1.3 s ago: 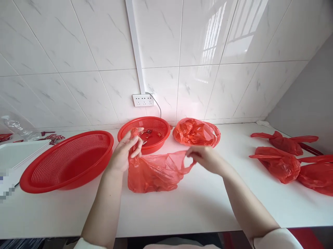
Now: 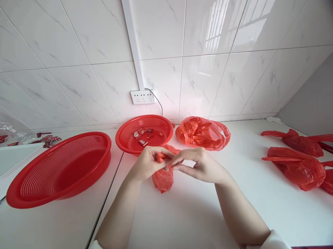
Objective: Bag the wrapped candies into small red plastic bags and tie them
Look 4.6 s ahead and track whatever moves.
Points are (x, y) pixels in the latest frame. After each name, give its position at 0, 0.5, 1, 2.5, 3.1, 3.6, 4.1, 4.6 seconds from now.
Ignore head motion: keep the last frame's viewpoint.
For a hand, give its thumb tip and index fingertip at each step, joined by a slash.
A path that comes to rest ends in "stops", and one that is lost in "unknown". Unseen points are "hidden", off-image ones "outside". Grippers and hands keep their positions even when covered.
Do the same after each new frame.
small red plastic bag: (163, 174) (165, 177) (177, 165) (207, 182) (264, 149) stops
small red plastic bag: hidden hidden hidden hidden (206, 134) (207, 125) (175, 149) (159, 145)
left hand: (169, 160)/(174, 157) (158, 149)/(162, 149) (162, 152)/(160, 153) (155, 161)/(153, 156) (155, 161)/(154, 158) (155, 161)/(155, 158) (166, 138)/(174, 137) (139, 133)/(154, 131)
right hand: (178, 166)/(173, 168) (171, 150)/(167, 143) (190, 135)/(182, 136) (208, 173)/(208, 173) (223, 138)/(219, 135) (215, 129)/(212, 132) (184, 149)/(183, 143) (181, 160)/(181, 151)

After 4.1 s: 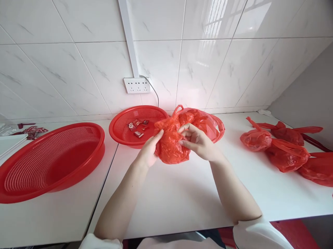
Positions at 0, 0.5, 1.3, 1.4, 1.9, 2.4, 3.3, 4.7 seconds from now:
small red plastic bag: (172, 140) (155, 136) (168, 140) (166, 142) (157, 150) (168, 159) (161, 167) (157, 167)
red plastic colander basket: (138, 126) (138, 126) (138, 126) (138, 126) (138, 126) (138, 126) (138, 126) (143, 108)
left hand: (162, 129)/(170, 128) (134, 123)/(150, 122) (153, 131)/(151, 138) (158, 133)/(154, 141) (176, 156)/(177, 160) (159, 167)/(156, 162) (153, 169)/(155, 156) (149, 153)/(154, 150)
right hand: (181, 139)/(181, 134) (178, 151)/(178, 142) (204, 125)/(196, 125) (189, 132)/(180, 135) (177, 164)/(172, 161) (186, 158)/(181, 154) (178, 170)/(167, 152) (169, 147)/(165, 147)

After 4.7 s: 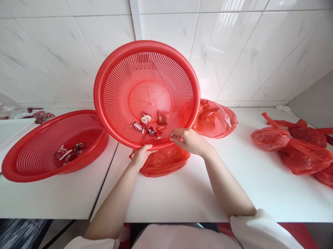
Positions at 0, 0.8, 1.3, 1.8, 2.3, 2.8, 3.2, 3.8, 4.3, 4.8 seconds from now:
red plastic colander basket: (147, 95) (153, 102) (146, 100) (167, 103) (142, 99) (152, 101) (147, 102) (145, 101) (145, 100) (167, 106)
red and yellow wrapped candy: (161, 128) (169, 142) (168, 161) stops
dark red wrapped candy: (151, 131) (151, 131) (151, 131) (156, 137) (159, 150) (163, 156) stops
red and white wrapped candy: hidden (158, 131) (158, 131) (158, 131) (158, 131) (158, 133) (160, 143) hidden hidden hidden
red and white wrapped candy: hidden hidden hidden hidden (158, 126) (158, 126) (158, 126) (165, 130) (155, 155) (155, 155)
red wrapped candy with white lettering: (138, 127) (138, 127) (138, 127) (138, 127) (138, 127) (138, 127) (138, 127) (138, 127) (138, 127) (157, 142)
left hand: (153, 144)/(157, 142) (153, 145)/(156, 143) (150, 143)/(152, 142) (153, 148)/(154, 148) (145, 142)/(147, 139) (150, 144)/(153, 142) (148, 143)/(152, 140) (147, 142)/(149, 141) (148, 142)/(152, 139) (155, 147)/(159, 144)
right hand: (174, 139)/(170, 140) (170, 143)/(164, 144) (169, 139)/(169, 145) (156, 151)/(153, 137) (160, 144)/(153, 143) (160, 142)/(157, 134) (163, 146)/(155, 141) (167, 131)/(166, 130) (159, 140)/(157, 143) (160, 147)/(154, 138)

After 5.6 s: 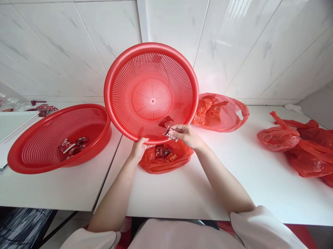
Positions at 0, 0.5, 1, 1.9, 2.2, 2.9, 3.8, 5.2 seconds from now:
red plastic colander basket: (151, 94) (147, 93) (171, 98) (161, 95) (161, 97) (158, 96) (153, 79) outside
red wrapped candy with white lettering: (172, 134) (177, 145) stops
red patterned wrapped candy: (166, 122) (166, 122) (175, 132) (177, 126) (180, 133) (173, 134) hidden hidden
left hand: (149, 138)/(151, 136) (148, 138)/(150, 134) (155, 143)/(156, 142) (152, 140)/(155, 136) (152, 140)/(155, 136) (151, 139)/(154, 135) (147, 138)/(153, 136) unknown
right hand: (170, 133)/(167, 134) (174, 136)/(171, 134) (169, 146)/(167, 132) (178, 121)/(174, 125) (178, 121)/(176, 131) (170, 138)/(168, 130) (181, 125)/(184, 120) (131, 171)/(130, 156)

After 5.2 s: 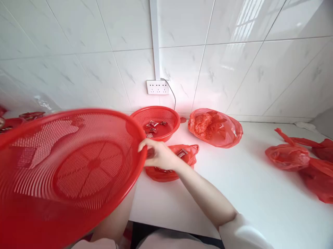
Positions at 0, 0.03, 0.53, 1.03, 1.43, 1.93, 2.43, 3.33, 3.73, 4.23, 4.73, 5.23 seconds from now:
small red plastic bag: (173, 163) (173, 163) (173, 163) (173, 163) (169, 162) (177, 154) (175, 163) (171, 150) (168, 157) (166, 145) (171, 154) (176, 153)
red plastic colander basket: (70, 176) (66, 182) (81, 154) (86, 141) stops
right hand: (141, 165)/(141, 154) (135, 169)/(135, 158) (113, 161)/(113, 151) (124, 167)/(118, 159) (195, 150)/(195, 142) (225, 120)/(227, 114) (186, 139)/(178, 134) (186, 131)/(188, 130) (191, 127)/(193, 128) (182, 137)/(182, 137) (176, 129)/(167, 129) (179, 129)/(178, 130)

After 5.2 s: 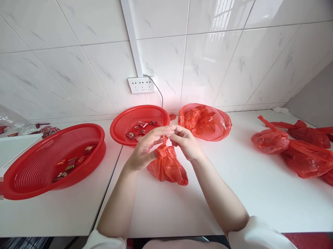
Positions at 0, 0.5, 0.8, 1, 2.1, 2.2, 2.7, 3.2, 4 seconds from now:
small red plastic bag: (167, 165) (163, 151) (159, 155) (170, 152) (191, 162) (223, 164) (284, 158) stops
crumpled red plastic bag: (206, 122) (206, 122) (206, 122) (206, 122) (206, 122) (206, 122) (206, 122) (201, 122) (219, 93)
left hand: (165, 152)/(172, 135) (142, 130)/(145, 135) (136, 130)/(138, 137) (122, 131)/(124, 137) (144, 140)/(146, 135) (144, 140)/(147, 136) (148, 144)/(152, 140) (149, 145)/(153, 141) (157, 143)/(159, 138)
right hand: (168, 133)/(167, 133) (184, 125)/(183, 124) (200, 112)/(188, 120) (231, 105)/(210, 115) (197, 152)/(201, 154) (231, 151)/(230, 152) (212, 125)/(208, 122) (199, 120)/(200, 120) (223, 106)/(222, 107)

